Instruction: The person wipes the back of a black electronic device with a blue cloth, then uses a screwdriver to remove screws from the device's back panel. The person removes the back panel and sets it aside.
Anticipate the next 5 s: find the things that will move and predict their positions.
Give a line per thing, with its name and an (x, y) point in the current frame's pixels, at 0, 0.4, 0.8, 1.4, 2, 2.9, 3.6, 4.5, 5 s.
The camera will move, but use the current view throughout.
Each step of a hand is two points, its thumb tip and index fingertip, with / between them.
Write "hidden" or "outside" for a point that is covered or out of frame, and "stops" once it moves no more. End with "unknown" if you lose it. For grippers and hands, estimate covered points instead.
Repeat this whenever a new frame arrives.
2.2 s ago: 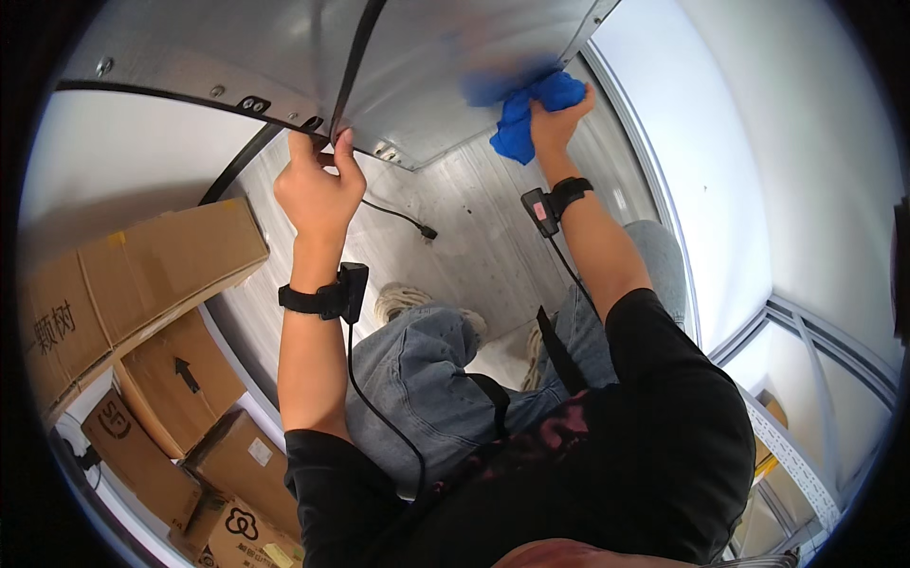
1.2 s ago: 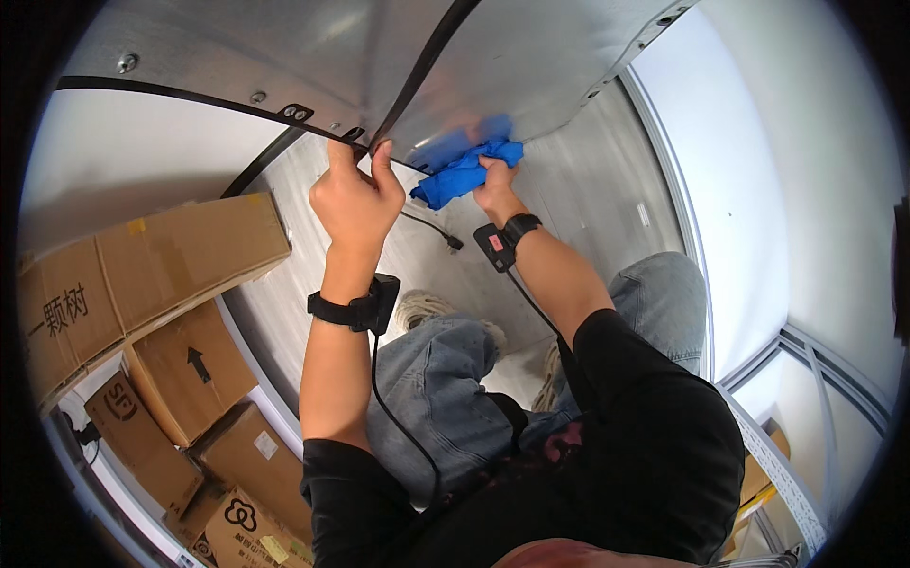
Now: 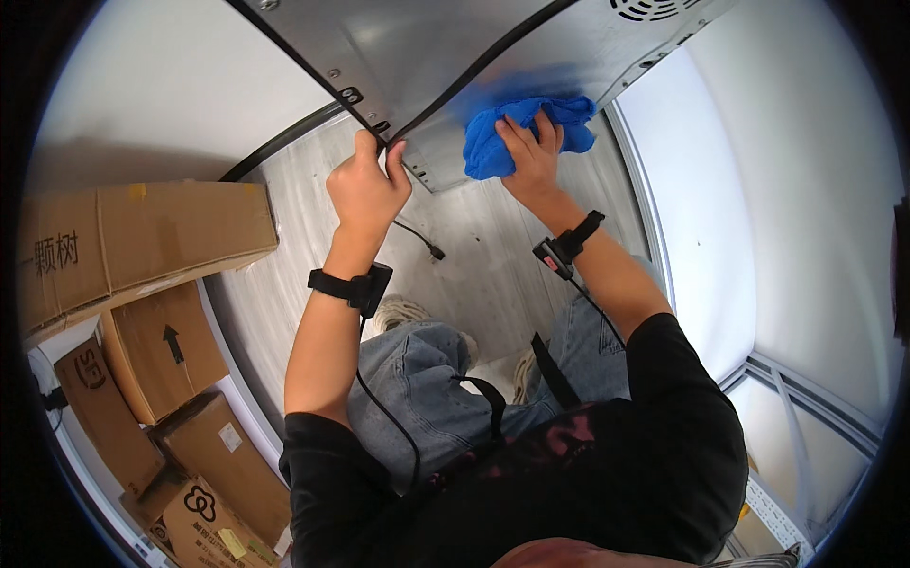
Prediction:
blue cloth: (520, 132) (488, 97) (620, 31) (760, 21) hidden hidden hidden hidden hidden
black power cord: (390, 143) (385, 145) (385, 144) (391, 139) (414, 152) stops
right hand: (498, 144)/(494, 117) (457, 130)/(442, 108) (590, 50)/outside (743, 21)/(797, 3) unknown

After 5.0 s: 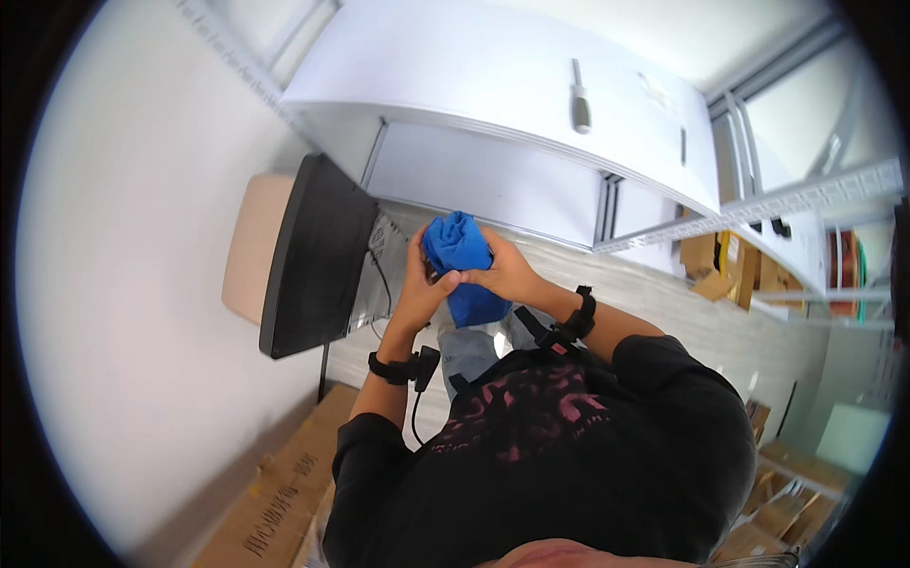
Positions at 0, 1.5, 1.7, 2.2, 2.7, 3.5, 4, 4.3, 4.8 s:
blue cloth: (462, 260) (639, 139) (653, 134) stops
gray-handled screwdriver: (579, 97) (586, 89) (579, 92) (502, 184) (372, 329) (385, 265) (371, 271) (366, 273) (364, 269)
left hand: (460, 274)/(426, 224) (596, 114)/(582, 98) (581, 121)/(561, 108) (497, 221)/(490, 213) (401, 367)/(388, 344) (329, 269)/(343, 250) (315, 258)/(327, 241) (310, 260)/(321, 243) (307, 257)/(317, 242)
right hand: (460, 277)/(463, 234) (651, 142)/(663, 121) (665, 145)/(674, 122) (781, 214)/(786, 215) (430, 264)/(405, 248) (426, 266)/(431, 275) (414, 273)/(416, 284) (407, 275)/(416, 286) (407, 268)/(402, 283)

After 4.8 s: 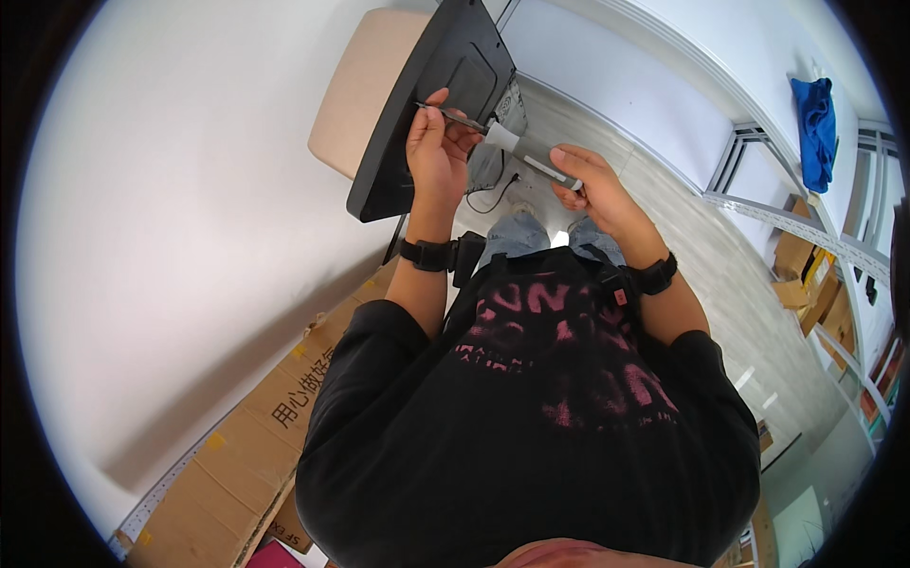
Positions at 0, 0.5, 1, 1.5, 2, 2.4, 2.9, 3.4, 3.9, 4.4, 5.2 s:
left hand: (428, 108)/(444, 93) (431, 105)/(451, 100) (433, 104)/(453, 103) (446, 106)/(464, 109) (463, 106)/(481, 103) (469, 106)/(489, 101) (476, 108)/(490, 98) (471, 108)/(488, 109) (465, 108)/(482, 108) (465, 107)/(479, 101) (458, 107)/(469, 98)
right hand: (556, 150)/(542, 165) (542, 170)/(550, 133) (535, 171)/(539, 132) (537, 169)/(538, 128) (537, 174)/(536, 131) (545, 166)/(538, 142) (541, 175)/(534, 144) (540, 161)/(532, 141) (543, 156)/(529, 143) (535, 167)/(523, 145) (539, 163)/(526, 149)

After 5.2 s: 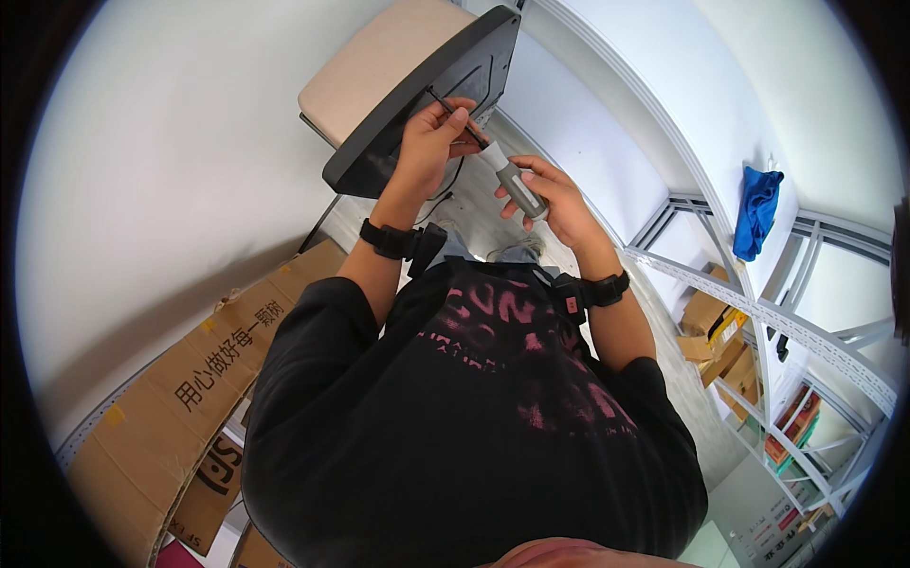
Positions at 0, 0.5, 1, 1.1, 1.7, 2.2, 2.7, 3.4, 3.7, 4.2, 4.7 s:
gray-handled screwdriver: (493, 155) (491, 157) (492, 156) (493, 157) (522, 167) (641, 189) (706, 195) (686, 142) (603, 107) (560, 91) (556, 84)
small metal screw: (429, 89) (431, 91) (431, 90) (432, 90) (452, 96) (643, 105) (695, 101) (704, 106) stops
left hand: (461, 110)/(472, 105) (456, 108)/(469, 103) (455, 110)/(463, 101) (456, 110)/(463, 100) (447, 97)/(471, 94) (620, 91)/(623, 102) (686, 100)/(686, 99) (658, 84)/(655, 85) (552, 53)/(569, 56) (507, 40)/(526, 37) (501, 35)/(520, 33)
right hand: (521, 183)/(507, 167) (508, 193)/(506, 160) (511, 201)/(511, 164) (511, 200)/(512, 163) (540, 210)/(542, 174) (636, 230)/(646, 202) (704, 228)/(710, 209) (696, 176)/(692, 153) (639, 134)/(619, 116) (601, 115)/(580, 103) (602, 106)/(576, 98)

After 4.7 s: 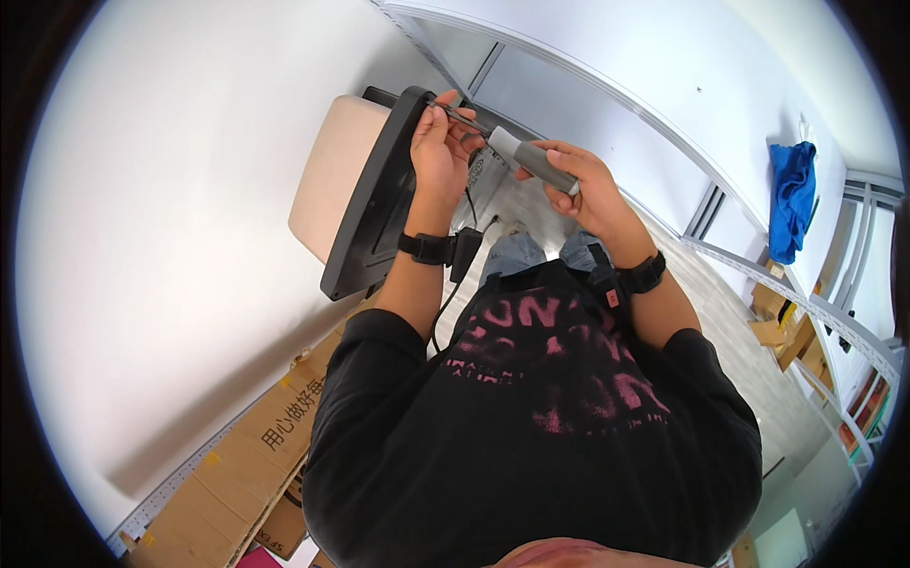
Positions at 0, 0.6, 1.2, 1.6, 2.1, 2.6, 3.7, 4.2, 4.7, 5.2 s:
gray-handled screwdriver: (503, 141) (500, 136) (496, 141) (497, 145) (498, 145) (501, 149) (621, 163) (723, 211) (698, 171) (475, 261)
small metal screw: (431, 102) (428, 103) (425, 101) (427, 103) (426, 101) (427, 101) (561, 80) (683, 93) (697, 99) (697, 99)
left hand: (434, 107)/(455, 93) (439, 105)/(453, 98) (442, 107)/(453, 100) (444, 107)/(453, 104) (445, 107)/(455, 102) (444, 107)/(453, 97) (555, 80)/(566, 82) (681, 94)/(682, 91) (649, 105)/(652, 100) (408, 257)/(425, 233)
right hand: (554, 151)/(529, 147) (536, 167)/(531, 130) (530, 163)/(522, 146) (524, 174)/(517, 146) (528, 174)/(517, 153) (529, 175)/(515, 155) (638, 196)/(626, 174) (729, 239)/(723, 220) (713, 201)/(701, 178) (508, 280)/(488, 254)

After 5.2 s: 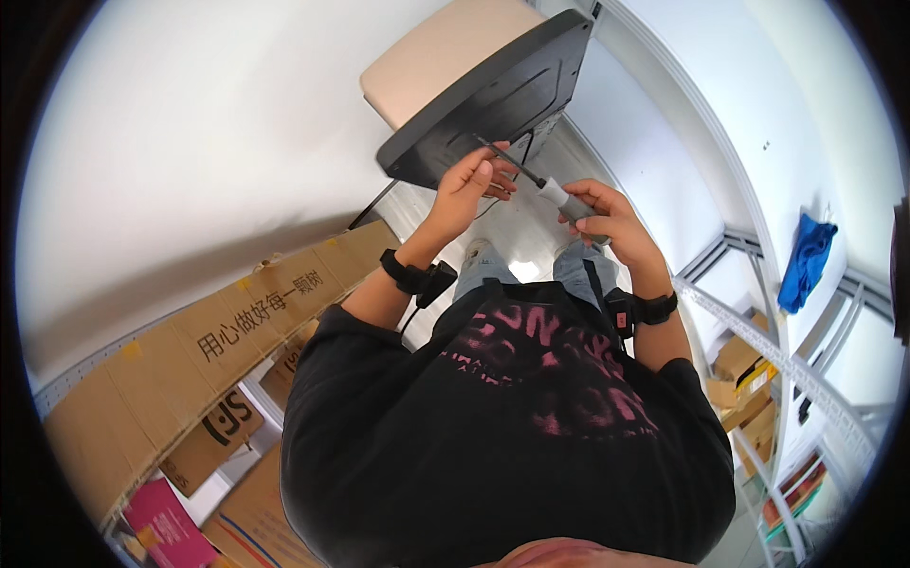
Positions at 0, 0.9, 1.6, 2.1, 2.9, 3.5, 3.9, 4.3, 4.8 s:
gray-handled screwdriver: (553, 192) (473, 224) (469, 218) (469, 216) (463, 224) (469, 223) (468, 226) (469, 228) (476, 232)
small metal screw: (397, 163) (409, 153) (406, 152) (405, 150) (407, 148) (412, 146) (412, 147) (414, 149) (414, 155)
left hand: (486, 160)/(506, 147) (420, 165)/(448, 166) (421, 161)/(443, 166) (426, 162)/(445, 167) (430, 171)/(447, 172) (441, 177)/(459, 174) (442, 179)/(460, 171) (441, 183)/(455, 167) (431, 177)/(449, 159)
right hand: (582, 222)/(565, 193) (499, 253)/(492, 235) (485, 255)/(490, 230) (485, 266)/(493, 231) (493, 262)/(488, 239) (492, 258)/(496, 232) (486, 266)/(491, 235) (488, 263)/(488, 240) (488, 276)/(496, 243)

